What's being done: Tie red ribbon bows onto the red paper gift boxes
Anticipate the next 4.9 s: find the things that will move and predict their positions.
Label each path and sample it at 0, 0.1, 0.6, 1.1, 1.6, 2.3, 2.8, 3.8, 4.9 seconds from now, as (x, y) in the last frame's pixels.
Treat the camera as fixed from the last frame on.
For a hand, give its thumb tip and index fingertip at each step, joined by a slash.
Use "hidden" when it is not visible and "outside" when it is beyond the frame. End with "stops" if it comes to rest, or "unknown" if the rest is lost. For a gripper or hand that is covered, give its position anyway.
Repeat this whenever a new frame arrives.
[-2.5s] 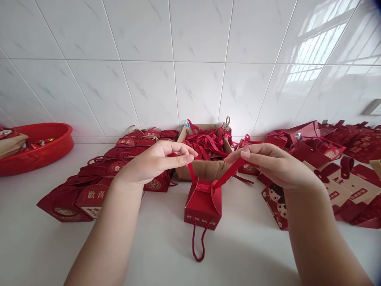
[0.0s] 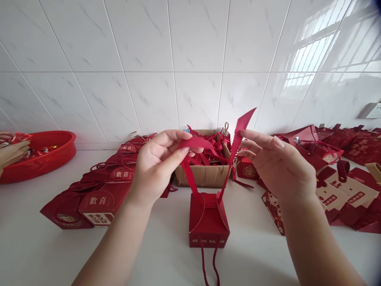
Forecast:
small red paper gift box with cord handle: (208, 222) (208, 222) (208, 222) (208, 222) (208, 222) (207, 210) stops
red satin ribbon: (208, 202) (207, 202) (207, 203) (206, 203) (206, 202) (208, 193) (208, 194) (213, 176) (212, 174)
left hand: (191, 147)/(191, 140) (186, 142)/(189, 139) (177, 135)/(176, 138) (167, 135)/(166, 138) (176, 138)/(175, 139) (171, 135)/(169, 134) (176, 133)/(179, 133) (216, 161)/(209, 163) (214, 165)/(213, 181)
right hand: (272, 140)/(257, 140) (272, 139)/(257, 140) (272, 141)/(257, 141) (268, 143)/(252, 138) (268, 144)/(258, 134) (258, 141)/(258, 128) (252, 142)/(253, 131) (220, 163)/(213, 161) (223, 167)/(212, 167)

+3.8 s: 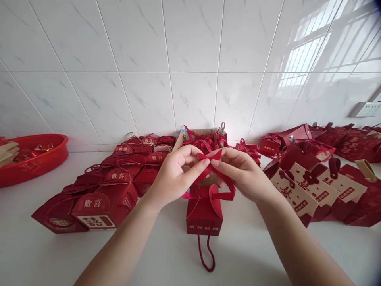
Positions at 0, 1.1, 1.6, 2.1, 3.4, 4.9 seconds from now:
red satin ribbon: (208, 176) (207, 174) (207, 175) (202, 195) (203, 198) (203, 199)
left hand: (210, 161)/(205, 163) (209, 165)/(208, 181) (166, 172)/(162, 169) (143, 193)/(136, 194) (191, 202)/(186, 208) (187, 197)/(173, 204)
right hand: (214, 163)/(208, 162) (218, 167)/(208, 167) (255, 174)/(251, 175) (268, 195)/(261, 194) (220, 199)/(226, 214) (227, 193)/(236, 204)

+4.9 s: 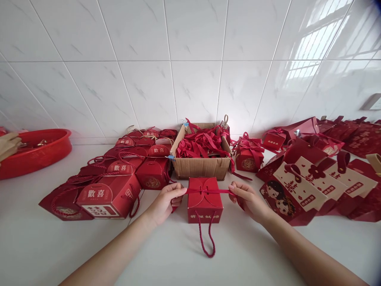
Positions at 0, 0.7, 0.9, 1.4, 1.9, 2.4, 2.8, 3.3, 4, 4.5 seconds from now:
small red paper gift box with cord handle: (205, 201) (205, 204) (208, 206) (212, 217) (212, 217) (211, 220) (211, 220) (213, 221) stops
red satin ribbon: (204, 191) (203, 195) (206, 198) (211, 209) (210, 209) (211, 211) stops
left hand: (188, 189)/(174, 196) (191, 193)/(186, 198) (197, 200)/(197, 197) (201, 214)/(200, 207) (201, 211)/(200, 203) (201, 212)/(201, 206) (200, 215)/(188, 210) (201, 220)/(200, 198) (201, 217)/(198, 199) (202, 210)/(200, 200)
right hand: (229, 185)/(237, 197) (228, 190)/(236, 202) (224, 193)/(231, 208) (220, 201)/(235, 217) (220, 204)/(236, 217) (228, 208)/(239, 231) (228, 214)/(245, 223) (227, 198)/(242, 208) (231, 225)/(249, 223) (233, 228)/(250, 225)

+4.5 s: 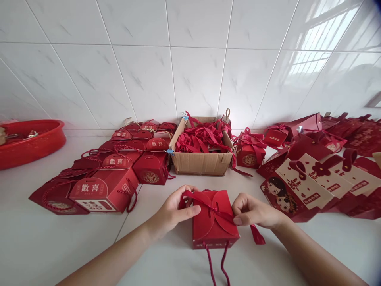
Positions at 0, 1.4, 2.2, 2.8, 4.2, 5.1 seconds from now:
red satin ribbon: (213, 209) (223, 199) (213, 203) (213, 203) stops
left hand: (201, 207)/(199, 196) (208, 205)/(209, 192) (195, 194)/(192, 198) (209, 203)/(202, 221) (209, 196)/(211, 200) (209, 205)/(209, 205)
right hand: (234, 226)/(250, 223) (241, 197)/(230, 197) (219, 205)/(210, 210) (216, 203)/(211, 207) (215, 202)/(223, 200) (215, 208)/(209, 206)

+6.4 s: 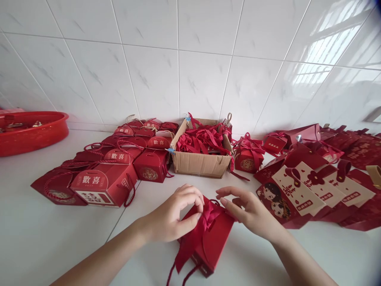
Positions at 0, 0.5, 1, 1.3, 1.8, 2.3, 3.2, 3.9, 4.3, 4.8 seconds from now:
small red paper gift box with cord handle: (207, 237) (206, 237) (204, 241) (203, 241) (204, 242) (202, 228) (201, 203) stops
red satin ribbon: (206, 219) (206, 220) (206, 224) (206, 224) (200, 230) (197, 216) (196, 196) (196, 198) stops
left hand: (196, 216)/(200, 219) (195, 217)/(199, 221) (196, 218)/(202, 222) (198, 216)/(204, 222) (199, 212)/(206, 218) (196, 197)/(201, 203) (200, 184)/(197, 191) (200, 188)/(198, 191) (200, 190)/(194, 190) (198, 195)/(196, 190)
right hand: (222, 200)/(216, 197) (234, 219)/(225, 204) (217, 214)/(201, 205) (220, 218)/(206, 217) (224, 235)/(193, 233) (217, 223)/(193, 217) (216, 200)/(193, 196) (215, 202)/(193, 199) (216, 201)/(194, 198) (216, 201)/(194, 202)

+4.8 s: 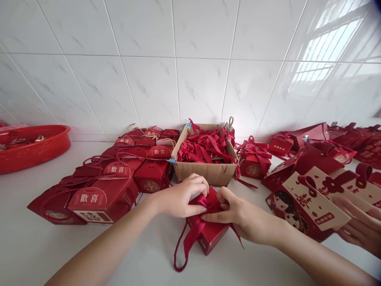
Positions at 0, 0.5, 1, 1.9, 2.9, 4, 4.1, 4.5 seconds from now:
small red paper gift box with cord handle: (208, 221) (208, 223) (211, 224) (215, 232) (216, 236) (219, 241) stops
red satin ribbon: (204, 214) (205, 215) (216, 212) (216, 216) (214, 220) (218, 224) (216, 224) (212, 232)
left hand: (204, 210)/(201, 204) (210, 201)/(201, 202) (218, 207)/(201, 205) (217, 204)/(207, 212) (214, 209)/(192, 218) (207, 211)/(199, 233) (207, 209)/(202, 232) (199, 195)/(207, 224)
right hand: (224, 216)/(200, 218) (224, 217)/(202, 223) (226, 202)/(226, 200) (226, 207)/(218, 209) (230, 206)/(223, 212) (230, 210)/(223, 210) (223, 217)/(219, 215) (215, 225)/(218, 226)

